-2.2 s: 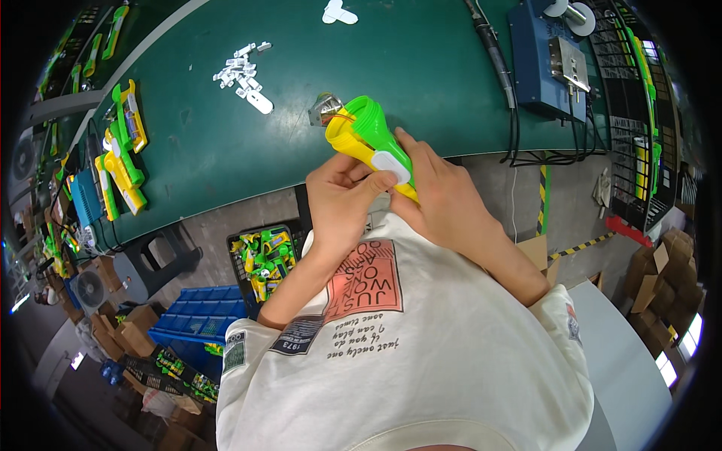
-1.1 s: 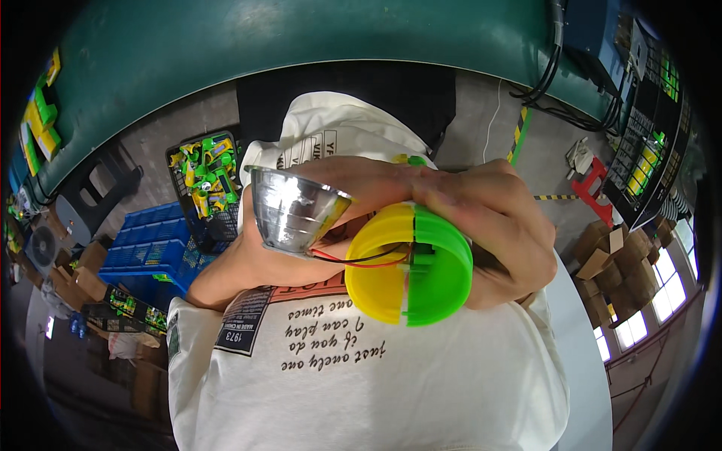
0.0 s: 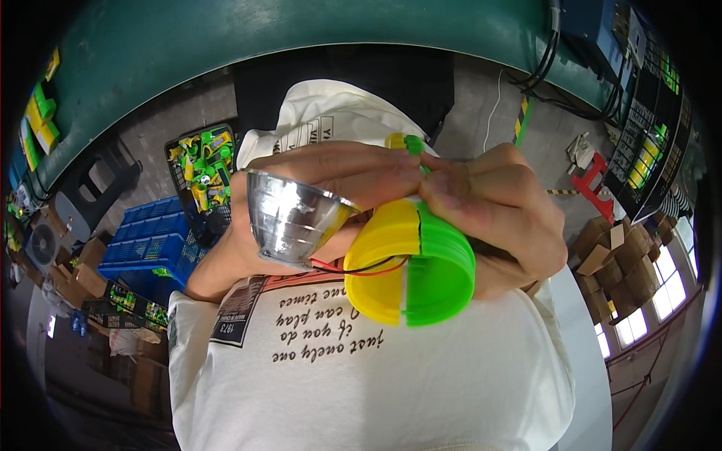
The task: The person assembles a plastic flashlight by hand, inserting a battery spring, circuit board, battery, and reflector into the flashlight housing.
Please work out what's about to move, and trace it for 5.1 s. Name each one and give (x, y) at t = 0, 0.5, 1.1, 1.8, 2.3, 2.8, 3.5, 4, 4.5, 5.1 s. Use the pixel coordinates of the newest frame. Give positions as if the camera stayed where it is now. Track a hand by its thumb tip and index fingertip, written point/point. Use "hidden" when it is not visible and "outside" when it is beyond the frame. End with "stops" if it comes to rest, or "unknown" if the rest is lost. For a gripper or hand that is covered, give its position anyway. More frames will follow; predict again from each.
green flashlight housing half: (440, 239) (437, 246) (444, 243) (465, 241) (460, 233) (364, 88) (338, 60) (333, 40) (328, 82) (345, 139)
yellow flashlight housing half with circuit board and battery: (381, 239) (381, 247) (389, 244) (419, 252) (423, 253) (303, 97) (325, 102) (322, 91) (348, 38) (332, 88)
silver reflector cup: (293, 216) (299, 227) (308, 218) (332, 264) (331, 297) (231, 11) hidden hidden outside (153, 43)
left hand: (387, 232)/(412, 180) (392, 220)/(414, 185) (385, 230)/(410, 182) (407, 221)/(429, 195) (409, 232)/(435, 190) (327, 131)/(324, 77) (225, 66)/(286, 49) (243, 56)/(300, 64) (276, 97)/(288, 16) (289, 160)/(273, 37)
right hand: (406, 235)/(438, 193) (396, 237)/(434, 205) (402, 249)/(431, 209) (412, 265)/(453, 218) (415, 257)/(466, 224) (487, 127)/(447, 40) (480, 109)/(416, 69) (473, 89)/(420, 60) (441, 133)/(497, 42) (417, 157)/(458, 75)

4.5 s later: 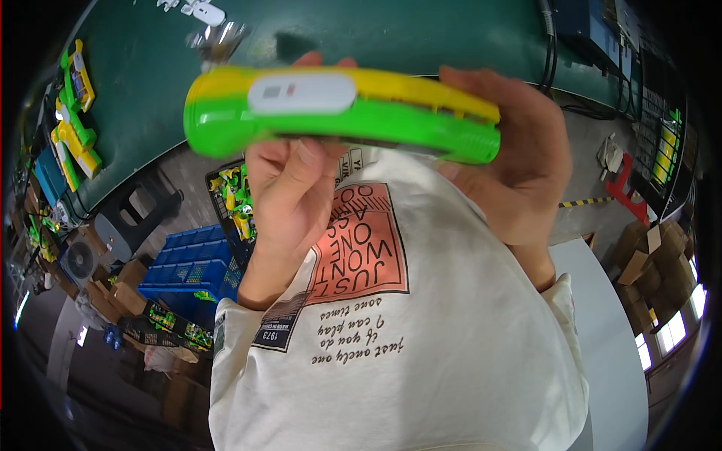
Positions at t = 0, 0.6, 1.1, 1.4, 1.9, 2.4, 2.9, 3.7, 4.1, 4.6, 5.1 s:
green flashlight housing half: (344, 124) (363, 172) (373, 101) (455, 101) (555, 155) (614, 176) (562, 162) (555, 193) (502, 201) (496, 220) (466, 224)
yellow flashlight housing half with circuit board and battery: (355, 83) (347, 129) (333, 94) (428, 75) (557, 93) (606, 113) (550, 96) (561, 145) (505, 132) (499, 135) (471, 139)
silver reflector cup: (218, 41) (194, 98) (299, 13) (447, 1) (625, 59) (646, 59) (656, 91) (663, 138) (633, 148) (631, 164) (613, 173)
left hand: (302, 140)/(305, 65) (317, 192)/(295, 85) (381, 135)/(368, 96) (430, 130)/(409, 51) (497, 154)/(473, 75) (544, 207)/(532, 75) (509, 193)/(484, 70) (464, 159)/(465, 85) (446, 142)/(431, 85) (441, 152)/(422, 87) (414, 145)/(407, 93)
right hand: (448, 158)/(486, 64) (430, 182)/(453, 104) (426, 164)/(404, 111) (488, 68)/(423, 39) (539, 212)/(571, 48) (616, 239)/(630, 73) (626, 202)/(635, 64) (527, 228)/(603, 101) (437, 191)/(525, 73) (413, 210)/(491, 98) (415, 160)/(425, 116)

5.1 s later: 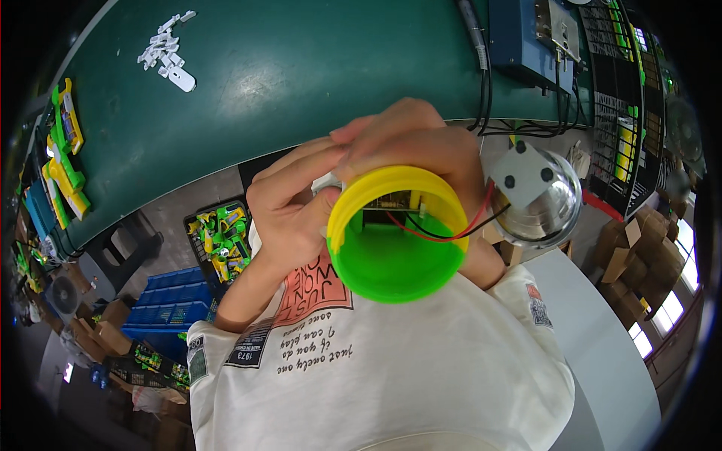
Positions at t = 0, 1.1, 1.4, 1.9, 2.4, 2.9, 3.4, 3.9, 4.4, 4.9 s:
green flashlight housing half: (395, 262) (415, 244) (421, 249) (394, 254) (396, 254) (395, 300) (379, 319) (403, 176) (393, 159) (402, 143)
yellow flashlight housing half with circuit board and battery: (395, 189) (389, 175) (395, 180) (386, 180) (386, 189) (388, 257) (383, 276) (364, 140) (360, 161) (366, 139)
silver reflector cup: (535, 196) (490, 108) (496, 118) (477, 127) (418, 97) (417, 156) (398, 173) (386, 66) (355, 74) (401, 44)
left hand: (350, 199)/(345, 152) (345, 199)/(341, 150) (349, 204)/(345, 154) (340, 203)/(343, 152) (362, 208)/(359, 164) (367, 216)/(357, 193) (355, 231)/(348, 205) (386, 197)/(358, 149) (348, 141)/(342, 116) (384, 198)/(353, 152)
right hand: (341, 216)/(346, 181) (381, 178)/(383, 128) (393, 184)/(394, 137) (388, 212)/(380, 149) (516, 145)/(384, 144) (546, 233)/(412, 188) (474, 229)/(364, 165) (459, 81)/(373, 72) (419, 86)/(352, 97) (448, 72)/(367, 72)

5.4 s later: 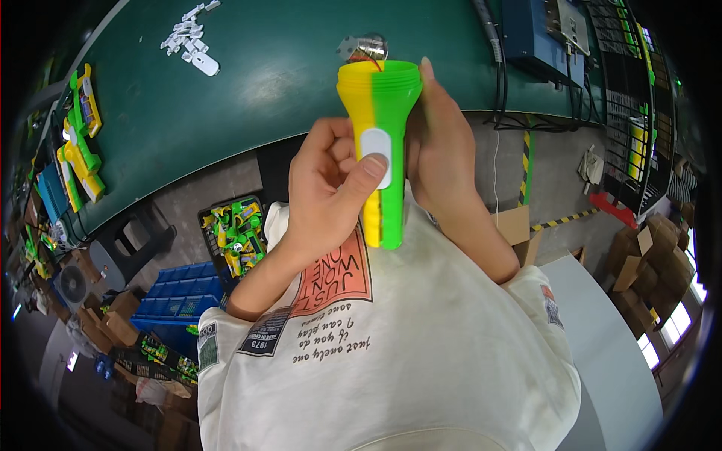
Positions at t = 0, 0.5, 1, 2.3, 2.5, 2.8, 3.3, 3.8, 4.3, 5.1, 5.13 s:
green flashlight housing half: (395, 141) (370, 177) (356, 188) (314, 135) (294, 121) (286, 129) (315, 180) (322, 180) (326, 188) (332, 182) (332, 183)
yellow flashlight housing half with circuit board and battery: (361, 135) (342, 178) (327, 191) (298, 165) (287, 158) (279, 171) (331, 143) (325, 132) (322, 132) (350, 167) (350, 167)
silver reflector cup: (365, 50) (339, 88) (326, 94) hidden hidden hidden (227, 74) (318, 68) (312, 78) (322, 76) (324, 75)
left hand: (387, 162)/(367, 130) (328, 142)/(314, 103) (329, 128)/(304, 138) (173, 104)/(204, 98) (119, 163)/(150, 122) (108, 198)/(122, 143) (210, 160)/(206, 153) (295, 122)/(280, 131) (307, 108)/(278, 140) (311, 98)/(282, 132) (308, 99)/(280, 131)
right hand: (423, 70)/(371, 82) (359, 122)/(365, 110) (345, 125)/(345, 125) (376, 120)/(330, 131) (403, 77)/(330, 99) (410, 63)/(319, 90) (424, 153)/(361, 131) (321, 140)/(313, 150) (324, 141)/(317, 163) (340, 127)/(316, 160) (339, 127)/(313, 158)

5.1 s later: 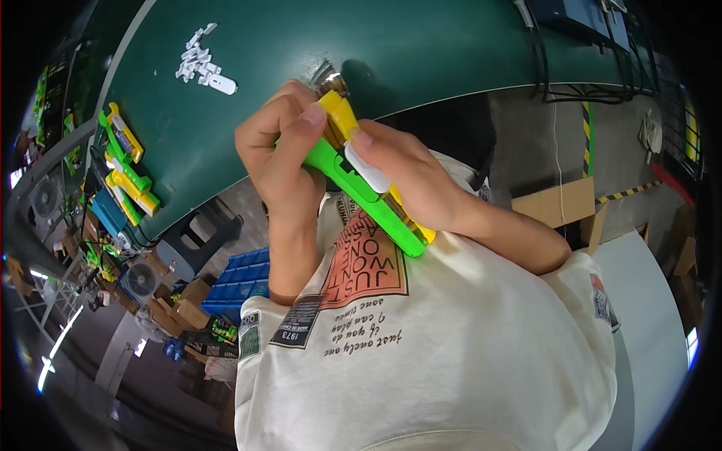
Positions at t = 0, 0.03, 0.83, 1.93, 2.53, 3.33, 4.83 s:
green flashlight housing half: (355, 189) (355, 190) (336, 194) (317, 197) (344, 178) (344, 155) (384, 109)
yellow flashlight housing half with circuit board and battery: (376, 169) (375, 169) (364, 161) (397, 156) (422, 145) (428, 133) (425, 102)
silver reflector cup: (328, 80) (330, 79) (326, 68) (370, 50) (423, 39) (430, 30) (457, 10)
left hand: (317, 109)/(299, 147) (314, 111)/(297, 146) (272, 125)/(276, 147) (264, 205)/(238, 86) (356, 233)/(345, 138) (361, 220)/(350, 132) (412, 162)/(373, 97)
right hand: (355, 132)/(343, 164) (354, 132)/(340, 162) (361, 117)/(335, 147) (423, 101)/(351, 118) (457, 102)/(379, 102) (472, 86)/(389, 82) (438, 78)/(399, 56)

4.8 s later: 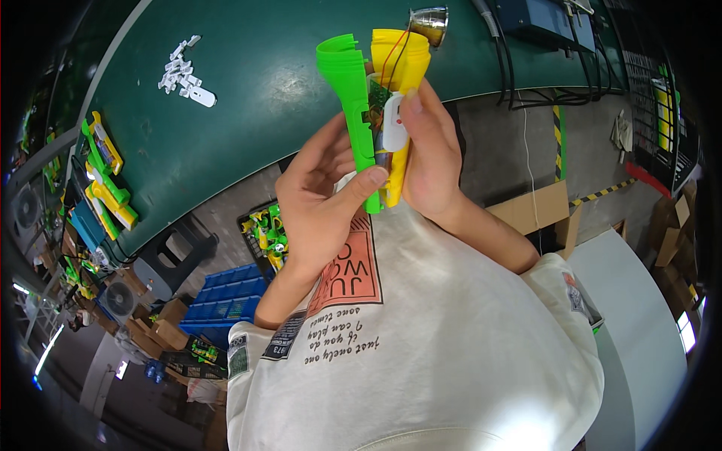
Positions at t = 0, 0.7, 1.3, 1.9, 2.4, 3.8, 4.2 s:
green flashlight housing half: (358, 122) (364, 116) (350, 145) (366, 144) (359, 147) (375, 129) (414, 124)
yellow flashlight housing half with circuit board and battery: (397, 113) (403, 95) (422, 131) (421, 110) (420, 119) (414, 98) (390, 105)
silver reflector cup: (429, 25) (432, 19) (482, 75) (466, 52) (470, 63) (409, 34) (435, 33)
left hand: (385, 171)/(347, 110) (386, 172)/(346, 111) (378, 195)/(355, 135) (378, 190)/(345, 132) (376, 194)/(348, 137) (377, 166)/(341, 113) (404, 178)/(372, 131)
right hand: (409, 90)/(373, 70) (403, 99)/(375, 66) (401, 182)/(382, 74) (417, 163)/(377, 72) (416, 172)/(367, 79) (355, 152)/(365, 84) (480, 77)/(395, 52)

